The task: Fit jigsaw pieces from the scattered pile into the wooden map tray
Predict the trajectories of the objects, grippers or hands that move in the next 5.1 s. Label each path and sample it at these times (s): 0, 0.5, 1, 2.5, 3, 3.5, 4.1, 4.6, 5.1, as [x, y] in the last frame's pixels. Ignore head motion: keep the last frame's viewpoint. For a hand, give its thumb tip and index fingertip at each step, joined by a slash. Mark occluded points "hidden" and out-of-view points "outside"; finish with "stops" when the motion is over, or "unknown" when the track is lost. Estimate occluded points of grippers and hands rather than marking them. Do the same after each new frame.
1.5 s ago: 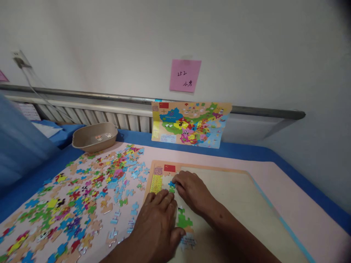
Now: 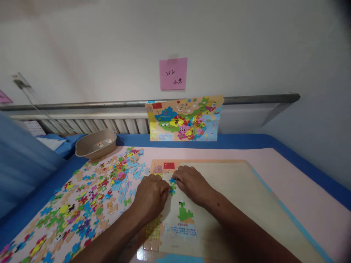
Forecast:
left hand: [162, 191]/[166, 195] [167, 191]/[168, 192] [170, 189]/[170, 192] [153, 218]/[160, 219] [157, 219]/[160, 223] stops
right hand: [178, 180]/[176, 183] [179, 180]/[176, 183] [178, 180]/[176, 184] [176, 191]/[175, 185] [175, 192]/[174, 185] [175, 191]/[173, 185] [181, 190]/[175, 185] stops

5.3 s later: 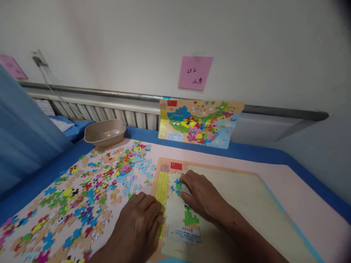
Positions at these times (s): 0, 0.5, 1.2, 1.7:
left hand: [158, 214]/[161, 221] [164, 188]/[164, 195] [168, 194]/[169, 197] [166, 188]/[165, 194]

